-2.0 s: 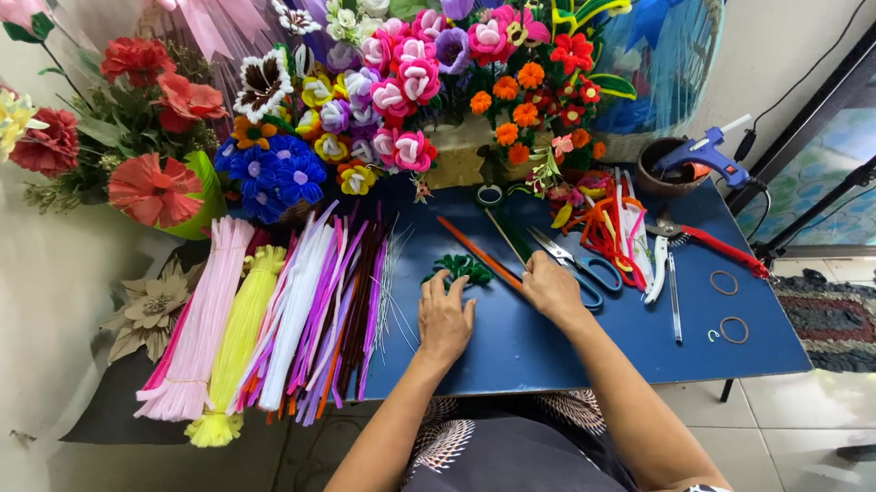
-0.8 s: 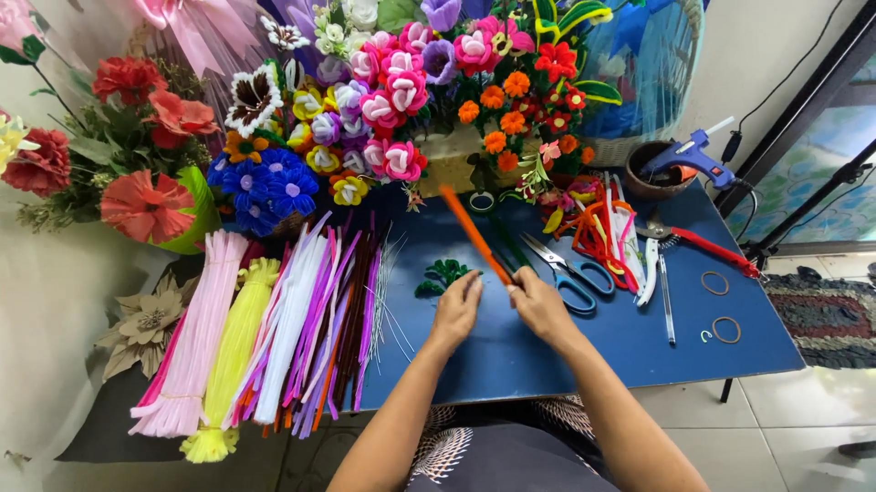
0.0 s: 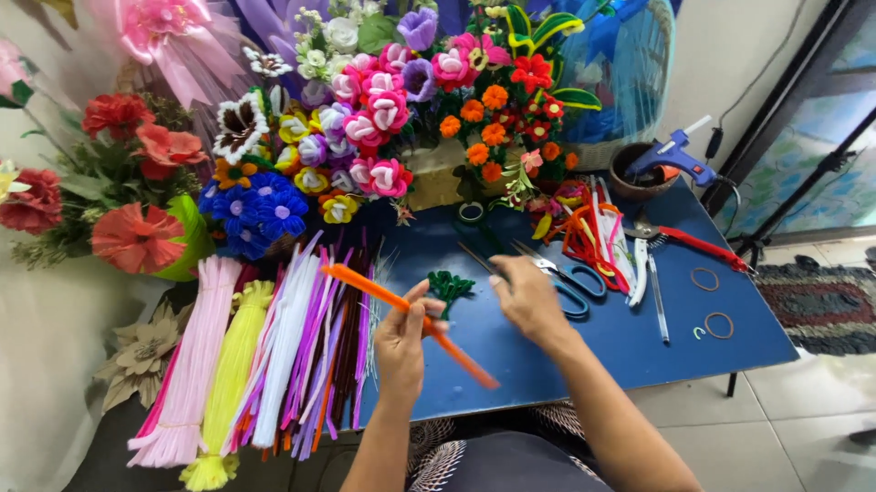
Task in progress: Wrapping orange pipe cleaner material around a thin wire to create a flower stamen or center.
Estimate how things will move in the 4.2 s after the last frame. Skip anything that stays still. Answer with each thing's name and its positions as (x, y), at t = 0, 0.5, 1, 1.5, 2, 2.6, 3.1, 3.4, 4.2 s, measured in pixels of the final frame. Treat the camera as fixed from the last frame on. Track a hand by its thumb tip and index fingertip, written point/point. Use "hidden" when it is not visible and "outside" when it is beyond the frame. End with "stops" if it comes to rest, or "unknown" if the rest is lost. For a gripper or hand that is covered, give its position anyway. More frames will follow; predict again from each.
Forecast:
orange pipe cleaner: (411, 314) (417, 353) (416, 369) (433, 368) (443, 344) (517, 293) (477, 327) (425, 314) (444, 325)
orange pipe cleaner: (408, 314) (420, 352) (414, 367) (426, 367) (439, 343) (456, 313) (481, 296) (506, 278) (506, 278)
clear ballpoint pen: (658, 299) (658, 299) (658, 299) (600, 284) (520, 294) (563, 254) (535, 277) (525, 283) (450, 354)
left hand: (419, 304)/(426, 286) (422, 355)/(437, 331) (417, 369)/(431, 368) (437, 362)/(447, 341) (451, 332)/(461, 331) (465, 302)/(478, 305) (485, 329)/(493, 315) (418, 318)/(442, 310) (439, 306)/(461, 304)
right hand: (494, 276)/(490, 259) (508, 325)/(500, 319) (657, 289)/(675, 287) (603, 289)/(593, 269) (509, 290)/(501, 302) (540, 255)/(517, 252) (517, 277)/(492, 276) (521, 296)/(501, 277) (453, 358)/(450, 371)

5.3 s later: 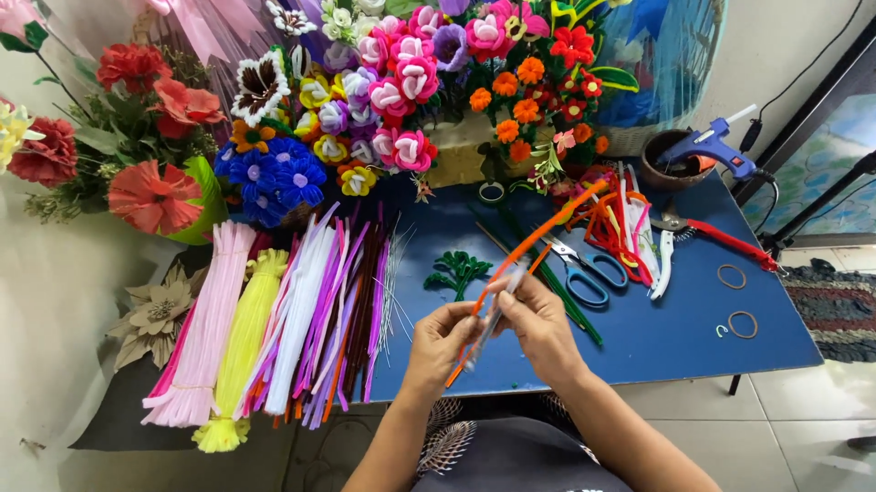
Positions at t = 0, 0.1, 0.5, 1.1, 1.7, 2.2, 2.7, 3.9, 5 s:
orange pipe cleaner: (517, 251) (492, 262) (481, 245) (437, 248) (481, 287) (517, 224) (494, 246) (488, 339) (475, 341)
clear ballpoint pen: (493, 317) (497, 303) (501, 295) (474, 302) (494, 331) (502, 322) (503, 329) (516, 384) (493, 351)
left hand: (474, 318)/(478, 306) (475, 312)/(476, 307) (478, 322)/(478, 295) (442, 309)/(449, 297) (477, 325)/(485, 317) (467, 317)/(483, 309) (483, 332)/(483, 317) (475, 368)/(475, 357) (468, 353)/(466, 343)
right hand: (502, 294)/(491, 287) (509, 286)/(500, 282) (516, 286)/(513, 283) (517, 298)/(513, 291) (465, 301)/(461, 316) (497, 260)/(489, 276) (479, 266)/(472, 287) (507, 319)/(497, 308) (489, 322)/(506, 329)

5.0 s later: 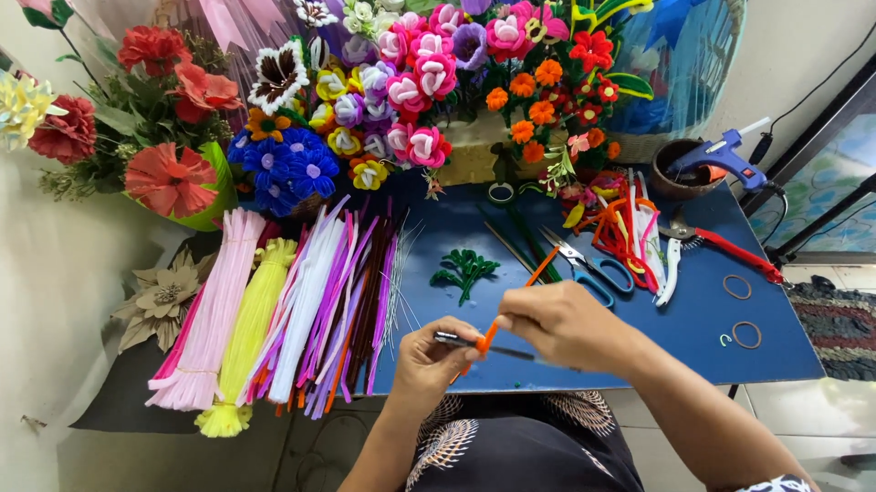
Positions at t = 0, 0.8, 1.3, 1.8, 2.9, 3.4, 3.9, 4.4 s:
orange pipe cleaner: (486, 339) (484, 340) (464, 323) (466, 326) (472, 338) (467, 331) (456, 313) (476, 340)
clear ballpoint pen: (504, 350) (489, 344) (476, 317) (485, 330) (487, 345) (477, 336) (461, 312) (485, 346)
left hand: (478, 351)/(477, 341) (477, 344)/(475, 337) (456, 322)/(451, 316) (459, 326)/(453, 320) (461, 335)/(455, 330) (454, 331)/(452, 322) (441, 319)/(436, 314) (456, 334)/(454, 330)
right hand: (501, 321)/(517, 329) (494, 338)/(517, 345) (475, 358)/(495, 366) (469, 348)/(476, 369) (491, 319)/(516, 338) (490, 341)/(508, 355) (477, 333)/(487, 358) (492, 333)/(504, 351)

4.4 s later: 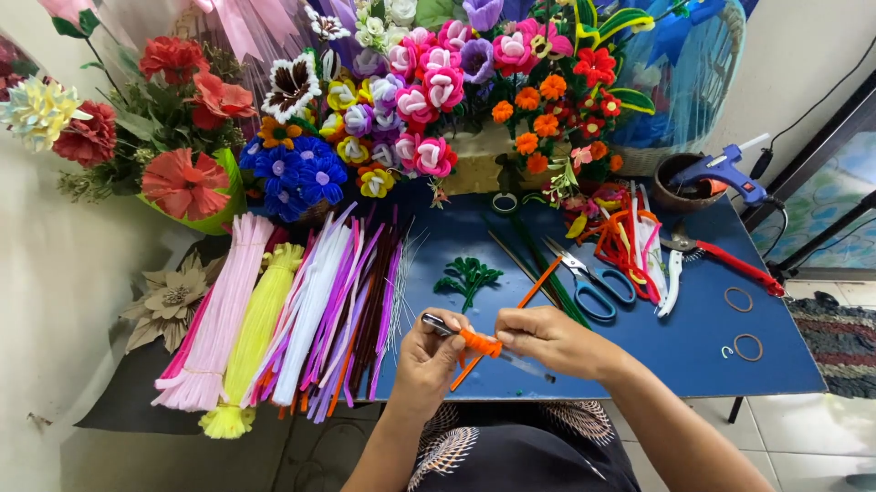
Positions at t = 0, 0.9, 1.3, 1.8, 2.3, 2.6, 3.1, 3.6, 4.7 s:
orange pipe cleaner: (480, 343) (468, 331) (471, 324) (452, 313) (465, 321) (473, 327) (462, 317) (470, 317) (437, 310)
orange pipe cleaner: (521, 303) (521, 303) (521, 303) (521, 303) (521, 303) (521, 303) (521, 303) (521, 303) (546, 266)
clear ballpoint pen: (489, 348) (479, 335) (471, 326) (458, 313) (472, 322) (477, 329) (469, 318) (474, 317) (444, 310)
left hand: (460, 336)/(459, 332) (450, 328)/(446, 319) (454, 334)/(452, 328) (432, 315)/(428, 310) (447, 320)/(441, 313) (458, 328)/(450, 321) (445, 318)/(437, 310) (454, 319)/(448, 312) (415, 312)/(412, 304)
right hand: (495, 336)/(507, 355) (490, 334)/(491, 352) (480, 332)/(477, 349) (498, 350)/(494, 341) (486, 330)/(496, 325) (490, 332)/(511, 339) (491, 325)/(480, 311) (493, 315)/(492, 318) (526, 265)/(534, 262)

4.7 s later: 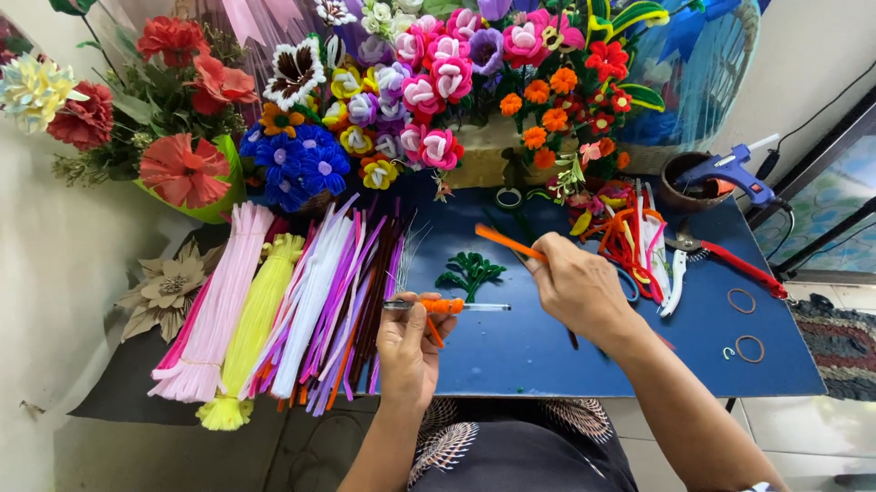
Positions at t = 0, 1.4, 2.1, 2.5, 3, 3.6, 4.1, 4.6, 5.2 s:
orange pipe cleaner: (441, 306) (454, 320) (444, 313) (445, 316) (453, 318) (454, 313) (461, 322) stops
orange pipe cleaner: (561, 265) (574, 295) (501, 338) (493, 343) (518, 358) (491, 342) (497, 379) stops
clear ballpoint pen: (448, 306) (466, 323) (458, 312) (459, 314) (465, 320) (466, 312) (470, 320) stops
left hand: (419, 307)/(415, 299) (437, 321)/(433, 310) (426, 313)/(427, 307) (426, 315)/(426, 310) (433, 315)/(434, 313) (436, 313)/(435, 311) (457, 325)/(468, 318) stops
right hand: (532, 262)/(540, 260) (536, 294)/(526, 303) (500, 338)/(486, 351) (497, 348)/(485, 365) (489, 340)/(475, 307) (482, 320)/(470, 307) (483, 320)/(480, 321) (488, 324)/(484, 322) (488, 328)/(485, 319)

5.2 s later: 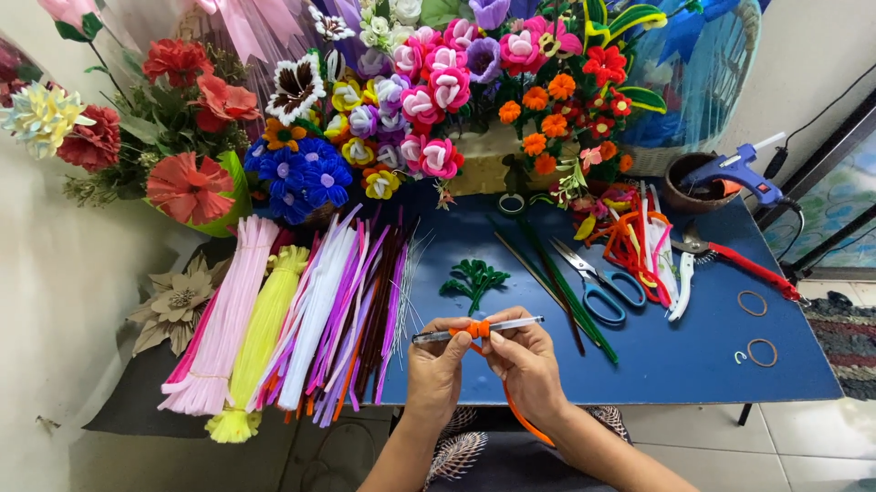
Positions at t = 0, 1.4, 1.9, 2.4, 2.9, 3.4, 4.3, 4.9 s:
orange pipe cleaner: (465, 331) (465, 330) (458, 333) (456, 332) (445, 327) (434, 331) (435, 339) (419, 332)
orange pipe cleaner: (505, 388) (498, 392) (494, 389) (495, 390) (494, 379) (526, 346) (522, 351) (464, 345)
clear ballpoint pen: (478, 329) (480, 328) (476, 330) (476, 332) (464, 322) (455, 329) (452, 337) (436, 325)
left hand: (468, 335)/(467, 326) (481, 330)/(474, 324) (477, 329)/(470, 327) (474, 330)/(468, 328) (463, 321)/(453, 323) (454, 324)/(445, 322) (456, 333)/(445, 330) (436, 323)/(427, 324)
right hand: (493, 335)/(489, 326) (488, 337)/(489, 325) (483, 341)/(485, 326) (482, 345)/(482, 329) (479, 339)/(473, 308) (488, 344)/(495, 348) (481, 355)/(497, 364) (466, 362)/(465, 374)

